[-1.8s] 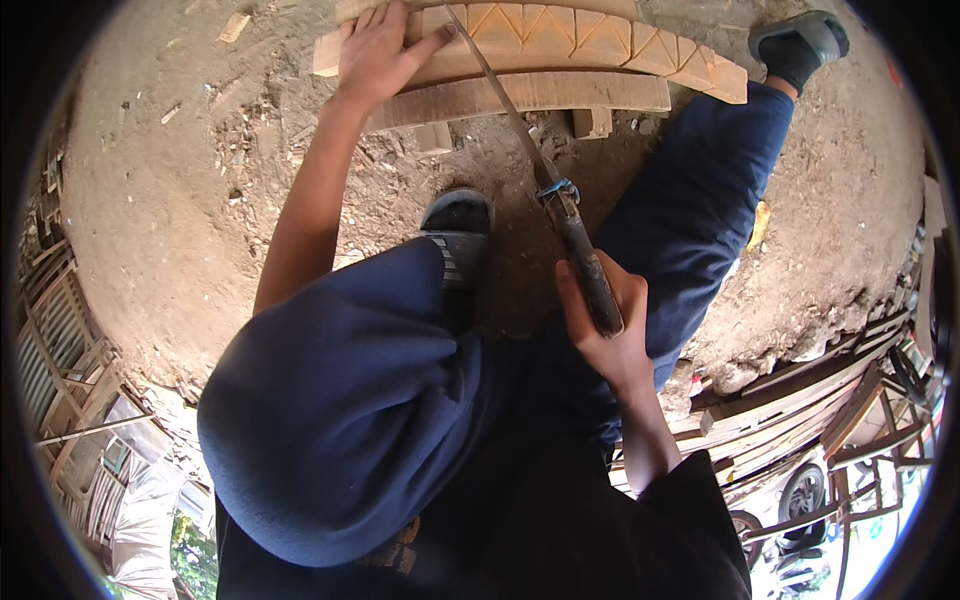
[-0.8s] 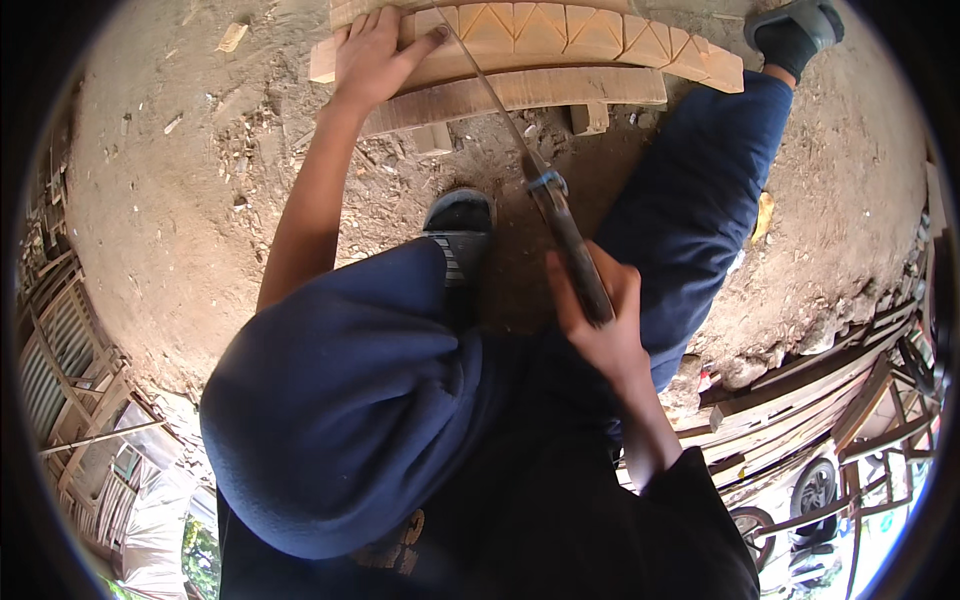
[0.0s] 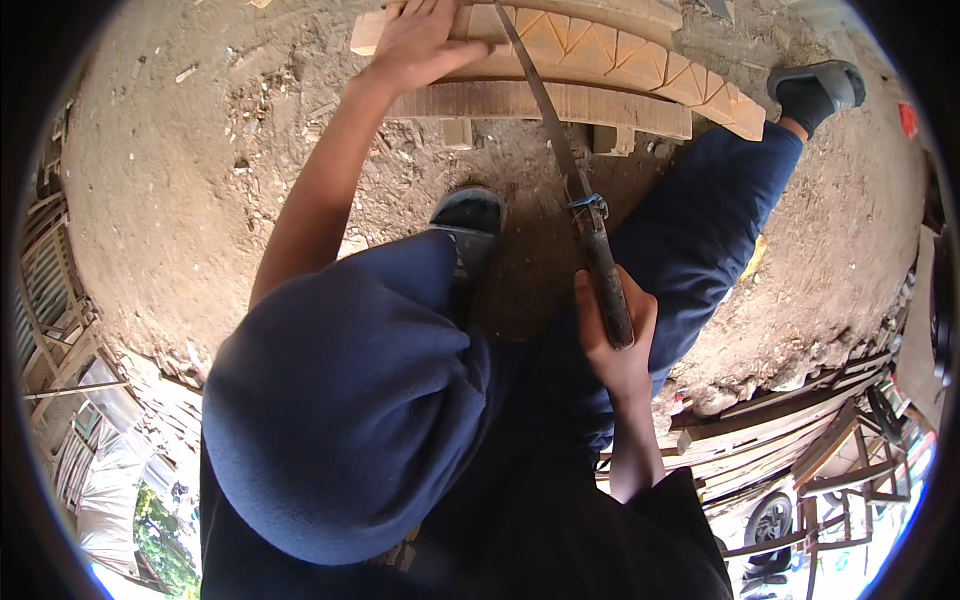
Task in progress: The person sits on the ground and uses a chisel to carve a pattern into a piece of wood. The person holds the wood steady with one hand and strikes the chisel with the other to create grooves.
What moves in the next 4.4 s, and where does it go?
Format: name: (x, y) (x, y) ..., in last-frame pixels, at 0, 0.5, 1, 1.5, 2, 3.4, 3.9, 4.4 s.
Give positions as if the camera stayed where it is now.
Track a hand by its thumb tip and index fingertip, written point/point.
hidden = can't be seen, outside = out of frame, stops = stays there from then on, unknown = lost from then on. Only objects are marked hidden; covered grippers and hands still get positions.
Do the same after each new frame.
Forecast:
hand saw with blue-tied handle: (585, 202) (563, 174) (564, 165) (578, 188) (576, 185) (576, 188) (567, 158) (561, 150)
left hand: (468, 43)/(439, 11) (477, 53)/(447, 8) (478, 47)/(445, 0) (485, 27)/(441, 14) (490, 28)/(443, 14) (479, 25)/(439, 17) stops
right hand: (576, 270)/(576, 282) (567, 255)/(569, 273) (566, 246)/(570, 265) (572, 266)/(578, 279) (570, 259)/(575, 273) (574, 267)/(575, 275) (570, 244)/(571, 261) (563, 235)/(565, 250)

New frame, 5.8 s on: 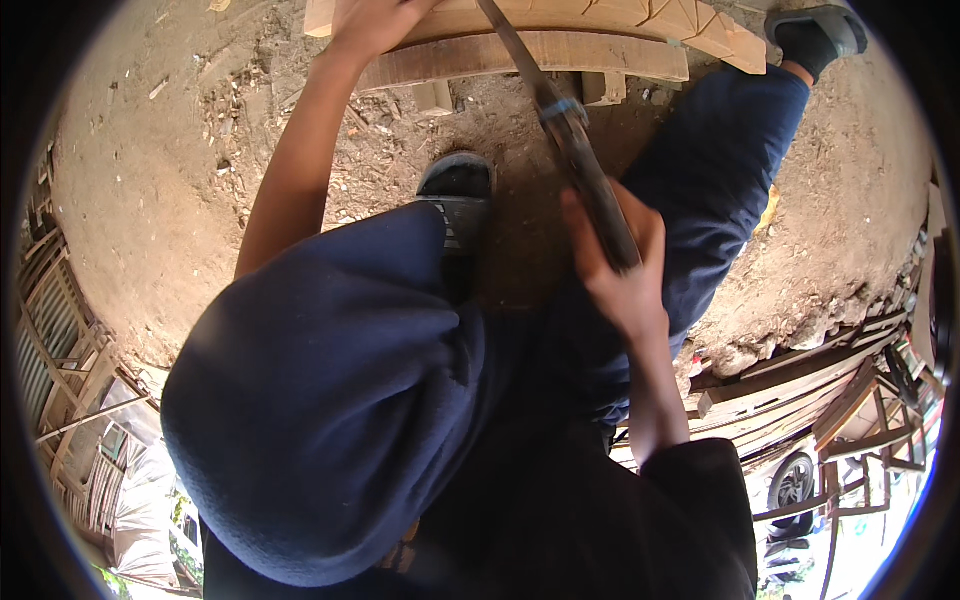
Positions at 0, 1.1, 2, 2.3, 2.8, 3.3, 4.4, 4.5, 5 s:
hand saw with blue-tied handle: (558, 111) (571, 139) (551, 80) (555, 108) (532, 65) (533, 78) (527, 20) (525, 26) (546, 74)
curved wood piece with zigzag grooves: (546, 11) (544, 13) (557, 16) (552, 16) (560, 13) (549, 4) outside outside outside
left hand: outside outside outside outside outside (448, 11)/outside outside outside outside
right hand: (575, 204)/(580, 218) (576, 216)/(581, 231) (563, 183)/(564, 184) (563, 195)/(563, 201) (542, 166)/(548, 180) (546, 169)/(553, 180) (545, 110)/(554, 126) (544, 116)/(555, 132) (558, 158)/(566, 172)

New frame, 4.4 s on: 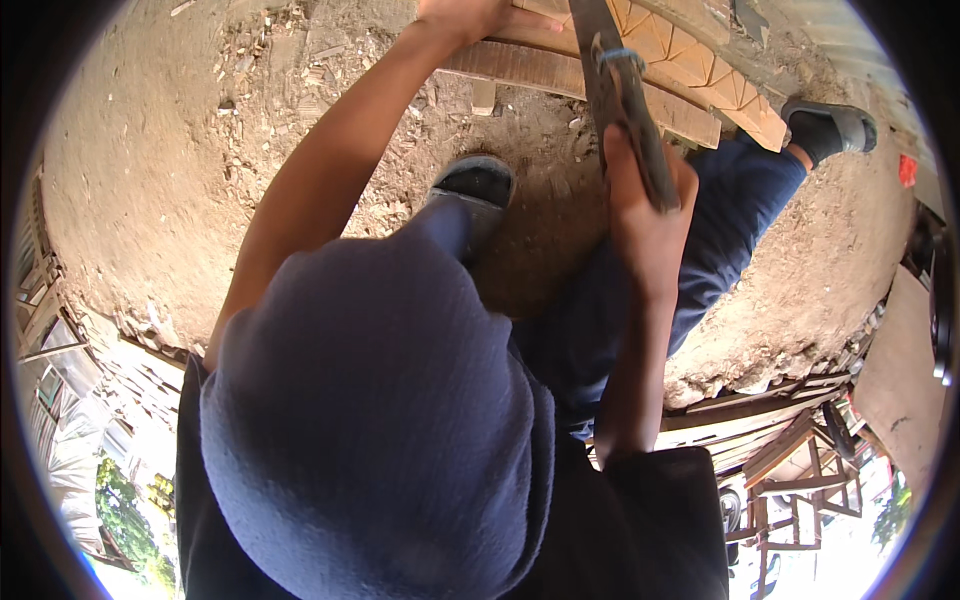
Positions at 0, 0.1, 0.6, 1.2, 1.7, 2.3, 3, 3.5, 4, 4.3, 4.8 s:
hand saw with blue-tied handle: (617, 60) (614, 65) (616, 113) (627, 134) (617, 93) (611, 76) (595, 93) (608, 88) (615, 78) (606, 133) (609, 87)
curved wood piece with zigzag grooves: (648, 39) (644, 33) (631, 30) (634, 37) (634, 35) (624, 34) (619, 29) (616, 30) (634, 44) (619, 26) (617, 29)
left hand: outside outside outside (533, 11)/outside (532, 12)/outside (515, 4)/outside outside (518, 5)/outside outside outside outside
right hand: (607, 145)/(607, 161) (605, 150)/(607, 166) (607, 192)/(607, 205) (616, 203)/(615, 218) (612, 175)/(610, 185) (604, 166)/(603, 185) (582, 186)/(585, 192) (592, 175)/(592, 189) (599, 164)/(602, 181) (587, 207)/(586, 217) (597, 158)/(596, 167)

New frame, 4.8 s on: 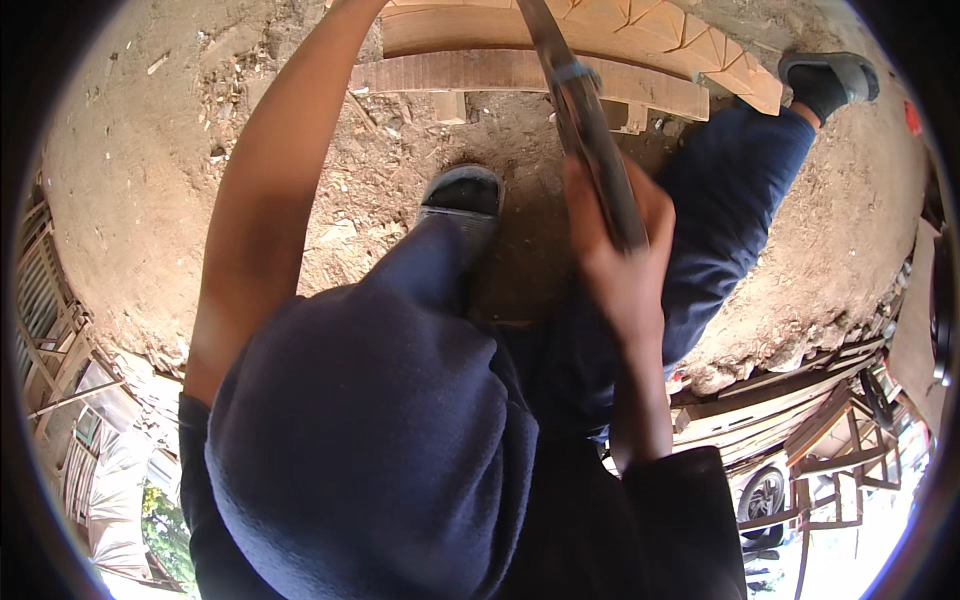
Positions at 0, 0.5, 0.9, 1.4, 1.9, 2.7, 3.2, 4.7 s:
hand saw with blue-tied handle: (571, 78) (565, 52) (584, 108) (571, 96) (574, 101) (599, 180) (616, 161) (570, 277)
curved wood piece with zigzag grooves: (594, 11) (599, 9) (596, 9) (593, 0) (590, 1) outside outside outside
right hand: (569, 158)/(572, 167) (570, 139)/(575, 160) (574, 191)/(577, 207) (571, 183)/(572, 194) (576, 206)/(579, 221) (601, 259)/(602, 279) (603, 242)/(608, 268) (542, 356)/(547, 370)

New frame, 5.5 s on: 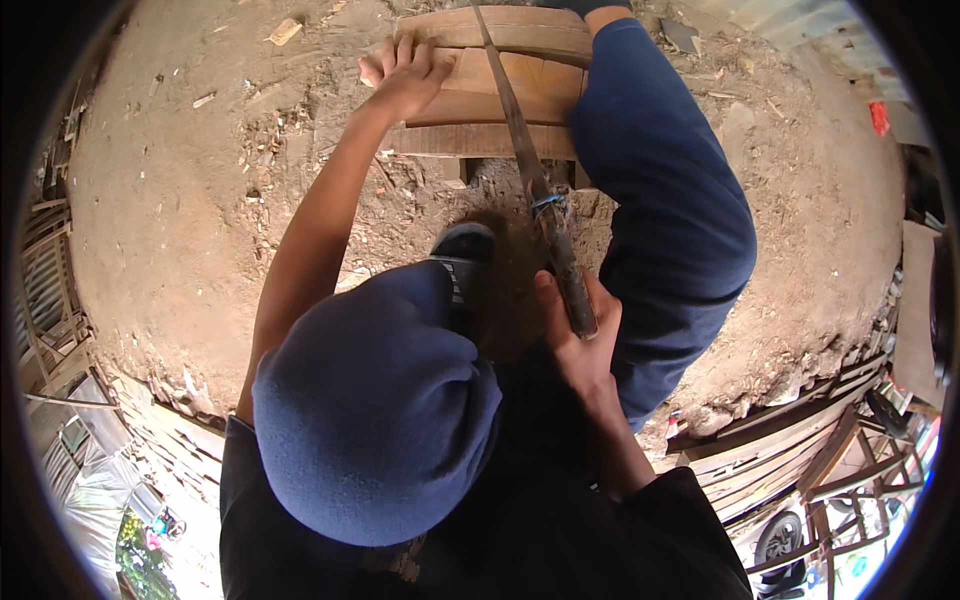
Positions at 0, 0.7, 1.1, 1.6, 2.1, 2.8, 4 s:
hand saw with blue-tied handle: (546, 202) (532, 167) (528, 147) (514, 124) (525, 153) (517, 104) (522, 105)
curved wood piece with zigzag grooves: (518, 75) (516, 76) (515, 70) (513, 71) (514, 72) (527, 75) (548, 77)
left hand: (447, 64)/(430, 39) (447, 67)/(434, 38) (468, 70)/(427, 27) (464, 76)/(422, 31) (465, 68)/(417, 33) (473, 71)/(418, 26) (472, 90)/(417, 29)
right hand: (541, 276)/(549, 297) (527, 239)/(535, 256) (527, 225)/(532, 241) (512, 206)/(513, 209) (525, 220)/(524, 217) (522, 181)/(523, 189) (518, 179)/(520, 188)

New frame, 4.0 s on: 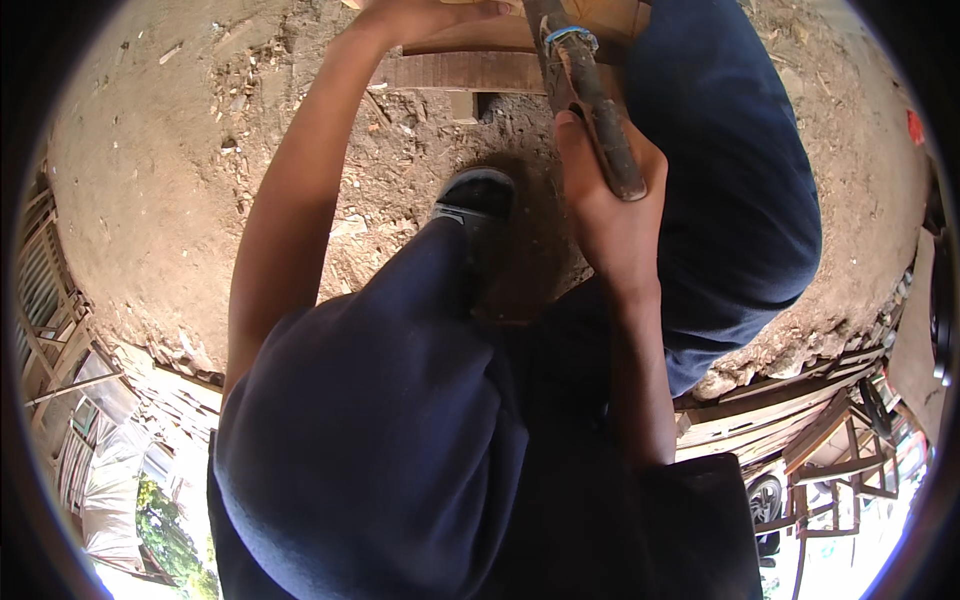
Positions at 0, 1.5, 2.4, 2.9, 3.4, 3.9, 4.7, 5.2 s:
hand saw with blue-tied handle: (567, 45) (572, 111) (560, 46) (571, 106) (583, 230) (586, 204) (589, 174) (569, 86)
curved wood piece with zigzag grooves: (588, 11) (559, 10) hidden hidden (555, 1) outside hidden hidden
right hand: (556, 140)/(557, 151) (560, 182)/(558, 194) (554, 155)/(554, 163) (561, 200)/(561, 208) (564, 289)/(565, 297) (566, 271)/(569, 277) (576, 242)/(576, 261) (570, 200)/(568, 208)

